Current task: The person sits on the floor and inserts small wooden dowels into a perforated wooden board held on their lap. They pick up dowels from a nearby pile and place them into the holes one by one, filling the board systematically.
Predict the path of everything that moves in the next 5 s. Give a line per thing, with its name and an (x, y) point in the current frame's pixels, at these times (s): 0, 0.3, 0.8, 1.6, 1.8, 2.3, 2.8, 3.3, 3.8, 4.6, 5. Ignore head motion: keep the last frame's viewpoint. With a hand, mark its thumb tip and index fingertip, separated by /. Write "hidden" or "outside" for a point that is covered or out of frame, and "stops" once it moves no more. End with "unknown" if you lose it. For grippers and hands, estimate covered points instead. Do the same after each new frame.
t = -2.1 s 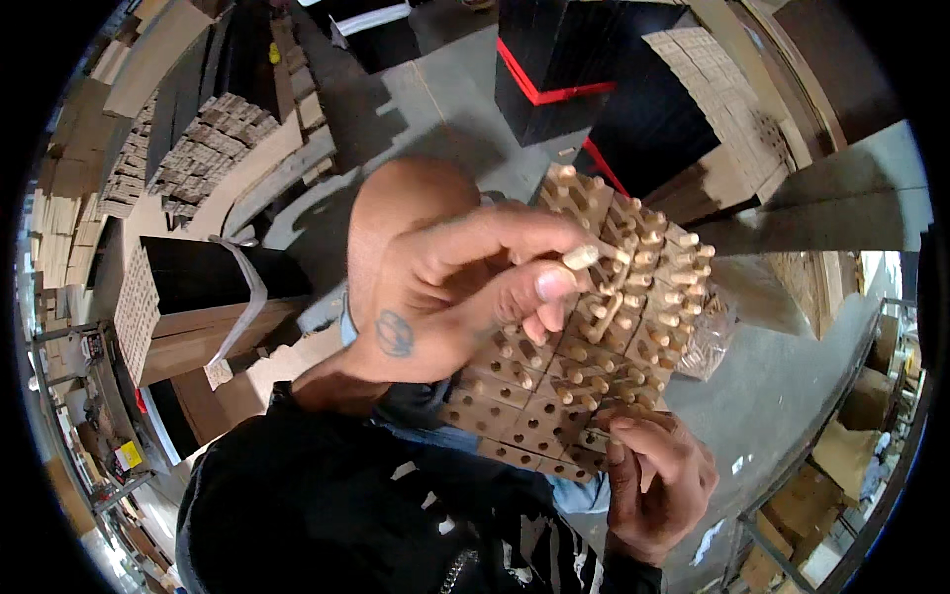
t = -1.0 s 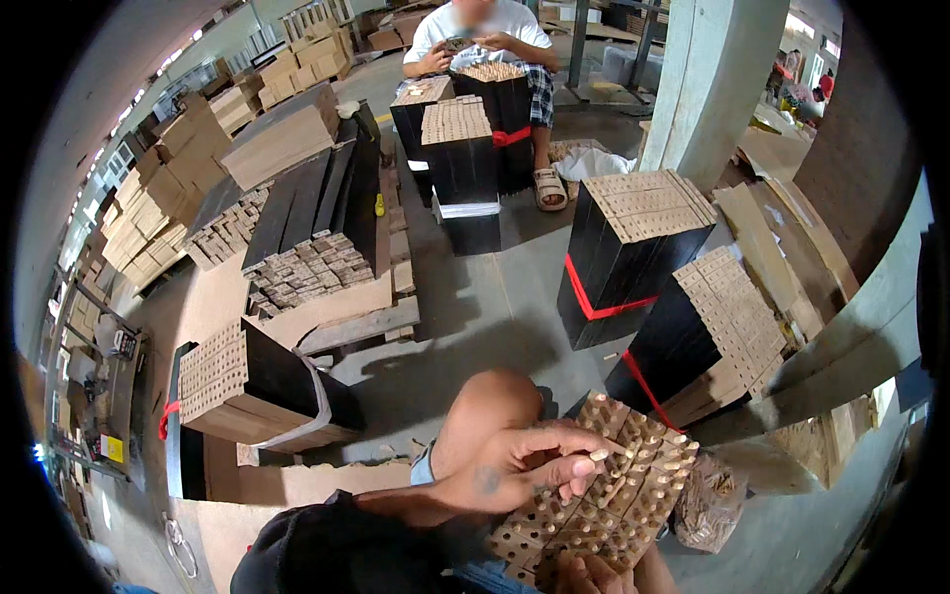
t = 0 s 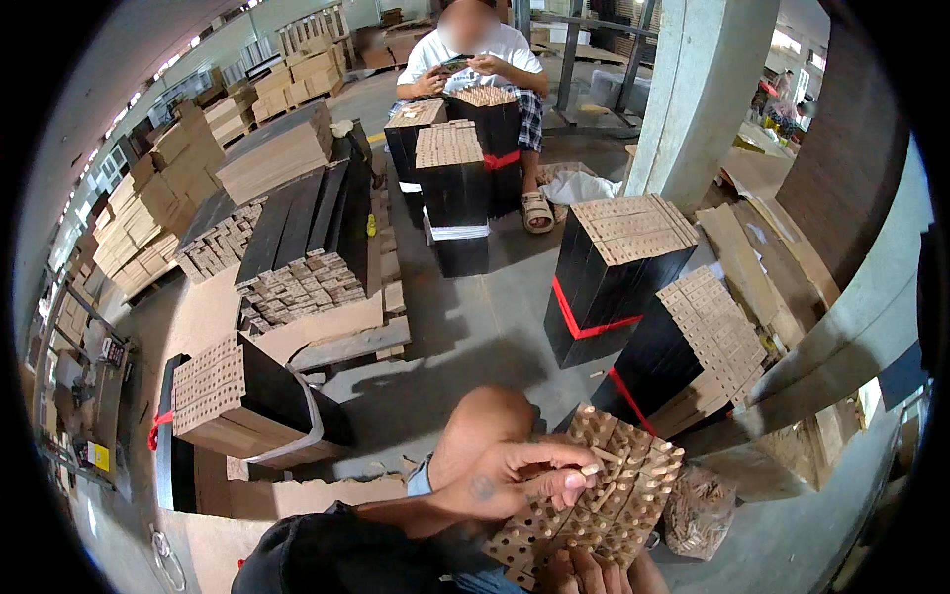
small wooden dowel: (591, 469) (596, 541) (588, 563) (600, 556) (600, 556) (602, 555) (602, 555) (604, 554) (605, 554) (622, 559) (620, 584)
left hand: (572, 487)/(600, 468) (572, 538)/(602, 526) (563, 560)/(590, 550) (559, 553)/(588, 547) (560, 552)/(589, 546) (561, 549)/(590, 545) (560, 550)/(589, 544) (560, 548)/(587, 543) (564, 515)/(584, 506) (559, 465)/(568, 451) (521, 440)/(558, 410)
right hand: (562, 581)/(571, 564) (582, 579)/(601, 556) (588, 570)/(611, 558) (609, 565)/(619, 546) (610, 565)/(619, 545) (613, 566)/(623, 546) (612, 564)/(625, 545) (612, 565)/(623, 548) (611, 564)/(623, 549) (635, 570)/(641, 556) (626, 587)/(648, 576)

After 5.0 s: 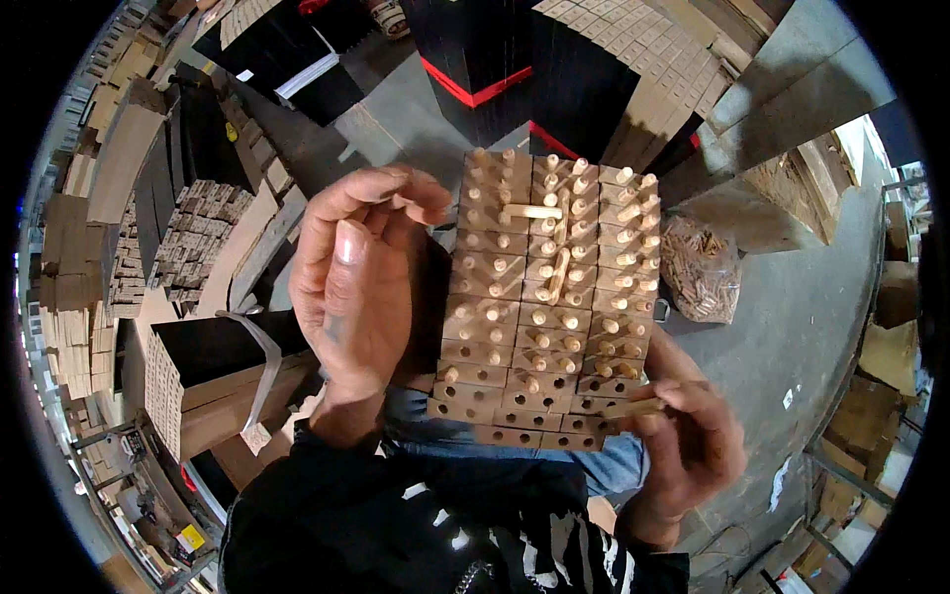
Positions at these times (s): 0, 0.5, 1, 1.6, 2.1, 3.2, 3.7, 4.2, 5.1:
small wooden dowel: (635, 407) (562, 390) hidden hidden hidden hidden hidden hidden hidden
small wooden dowel: (534, 212) (534, 212) (542, 214) (477, 125) (455, 331) (458, 329) hidden hidden hidden
small wooden dowel: hidden hidden hidden hidden (567, 196) (491, 365) (472, 383) (455, 398) hidden
left hand: (340, 247)/(389, 175) (312, 244)/(374, 203) (519, 226)/(523, 197) (465, 170)/(459, 155) (416, 344)/(431, 316) (462, 367)/(450, 317) (474, 355)/(464, 252) (473, 353)/(461, 241) (490, 382)/(457, 259)
right hand: (645, 409)/(670, 386) (572, 419)/(575, 387) (584, 430)/(576, 393) (589, 236)/(557, 127) (591, 222)/(591, 186) (508, 398)/(499, 382) (499, 408)/(489, 392) (496, 430)/(488, 409) (595, 296)/(598, 225)

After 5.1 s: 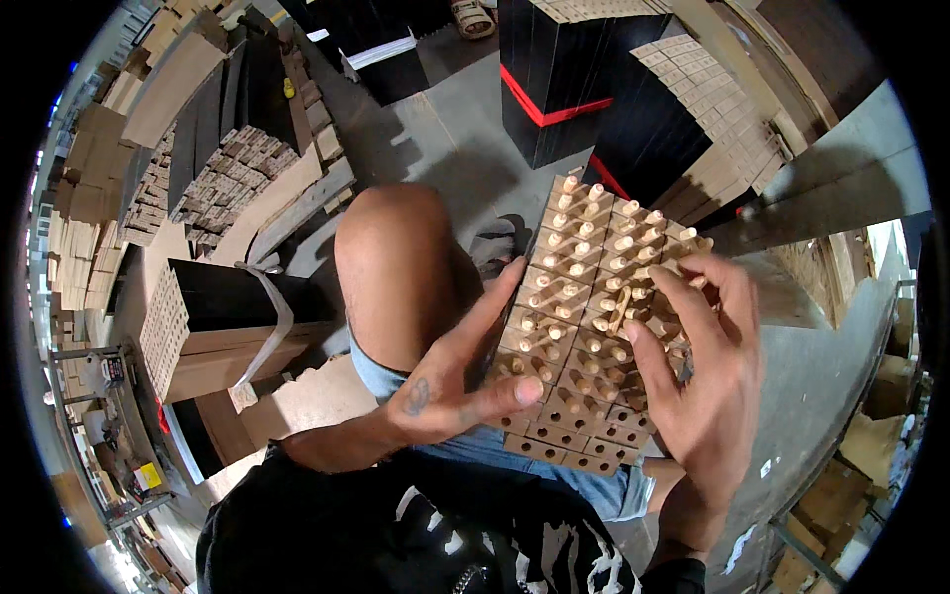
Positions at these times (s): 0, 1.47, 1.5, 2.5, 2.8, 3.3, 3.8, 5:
small wooden dowel: (619, 310) (605, 436) (617, 441) (672, 475) (674, 487) (683, 481) (698, 463) (626, 444)
left hand: (538, 397)/(519, 273) (527, 377)/(515, 269) (525, 375)/(514, 269) (540, 485)/(557, 396) (544, 529)/(594, 473) (526, 572)/(580, 536) (549, 574)/(602, 536) (519, 502)/(552, 471)
right hand: (645, 337)/(664, 275) (610, 459)/(630, 438) (621, 459)/(640, 438) (691, 479)/(718, 459) (689, 490)/(716, 466) (696, 487)/(726, 465) (714, 463)/(739, 444) (617, 455)/(646, 452)

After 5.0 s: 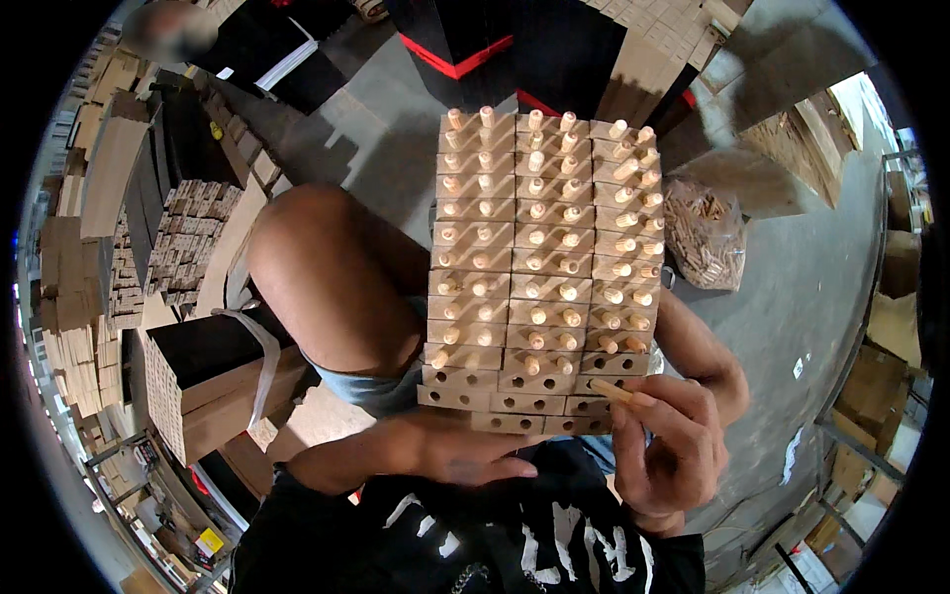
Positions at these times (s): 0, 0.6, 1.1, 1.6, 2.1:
small wooden dowel: (613, 392) (602, 368) hidden hidden hidden
left hand: (528, 473)/(556, 432) (204, 284)/(271, 271) (306, 157)/(351, 159) (259, 239)/(291, 214) (213, 250)/(264, 228)
right hand: (610, 406)/(639, 398) (628, 400)/(629, 368) (710, 216)/(712, 208) (708, 221)/(709, 212) (737, 193)/(729, 185)

